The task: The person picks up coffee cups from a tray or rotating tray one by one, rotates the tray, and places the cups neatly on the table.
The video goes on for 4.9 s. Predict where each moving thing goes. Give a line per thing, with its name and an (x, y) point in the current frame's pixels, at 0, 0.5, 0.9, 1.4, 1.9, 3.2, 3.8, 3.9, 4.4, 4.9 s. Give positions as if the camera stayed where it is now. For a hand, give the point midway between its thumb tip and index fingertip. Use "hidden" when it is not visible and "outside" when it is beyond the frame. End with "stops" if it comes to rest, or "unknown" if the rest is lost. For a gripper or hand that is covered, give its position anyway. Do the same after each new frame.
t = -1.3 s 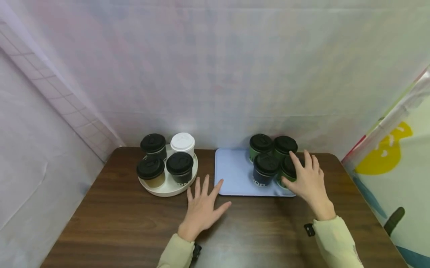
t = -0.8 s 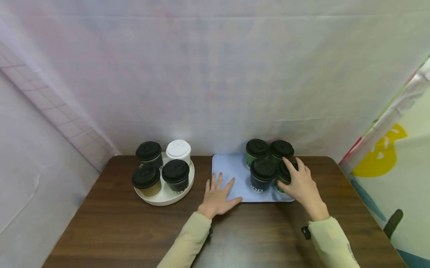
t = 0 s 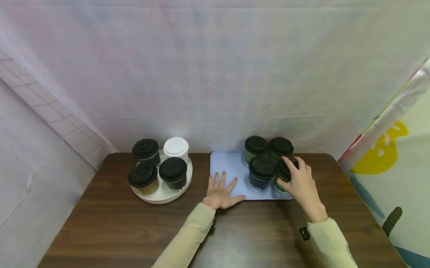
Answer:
green coffee cup with black lid: (285, 173) (297, 176) (318, 188) (328, 198) (328, 197) (338, 212) stops
green coffee cup with black lid: (280, 150) (280, 150) (280, 150) (280, 150) (280, 150) (277, 151) (278, 153) (280, 153) (296, 159) (333, 188)
right hand: (279, 167) (292, 170) (310, 180) (320, 189) (322, 190) (275, 149) (275, 147) (277, 147) (295, 152) (333, 180)

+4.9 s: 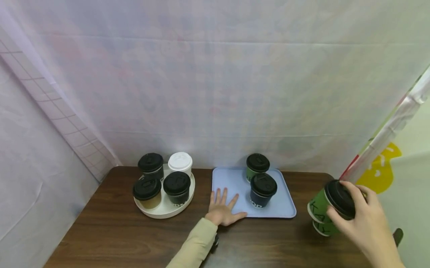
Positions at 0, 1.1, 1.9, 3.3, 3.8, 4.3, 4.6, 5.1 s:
green coffee cup with black lid: (332, 203) (368, 252) (360, 254) stops
right hand: (332, 195) (368, 241) (359, 248) (284, 204) (254, 186) stops

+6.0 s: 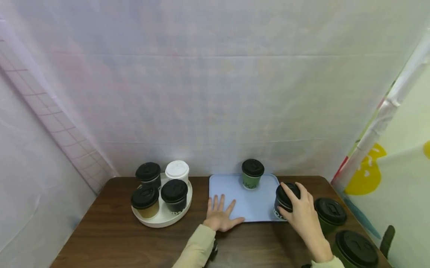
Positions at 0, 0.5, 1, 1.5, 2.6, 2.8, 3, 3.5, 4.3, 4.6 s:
dark blue coffee cup with black lid: (285, 199) (294, 211) (296, 217) (294, 220) stops
right hand: (277, 195) (286, 205) (287, 210) (286, 213) (287, 214) (289, 216) (291, 215) (274, 203) (244, 189) (242, 179)

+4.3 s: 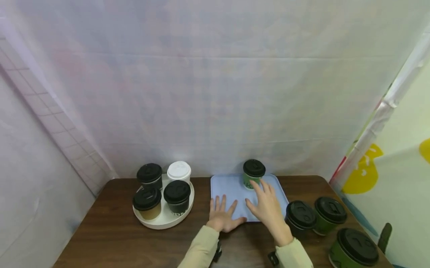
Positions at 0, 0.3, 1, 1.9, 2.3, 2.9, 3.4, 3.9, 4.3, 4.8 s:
green coffee cup with black lid: (253, 173) (253, 173) (251, 170) (250, 172) (251, 176) (253, 187) (257, 202) (267, 214) (280, 224) (295, 240)
right hand: (246, 189) (244, 179) (242, 169) (243, 170) (243, 173) (245, 183) (248, 199) (257, 210) (270, 220) (283, 235)

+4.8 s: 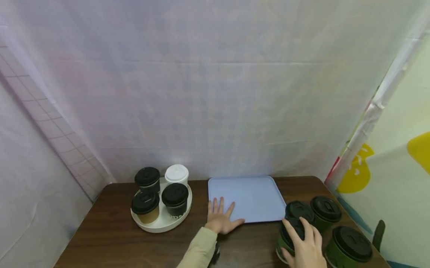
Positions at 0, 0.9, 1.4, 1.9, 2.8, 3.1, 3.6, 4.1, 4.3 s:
green coffee cup with black lid: (291, 238) (311, 247) (312, 249) (312, 249) (316, 248) stops
right hand: (280, 234) (300, 244) (302, 244) (303, 242) (301, 237) (264, 223) (209, 207) (179, 197) (173, 196)

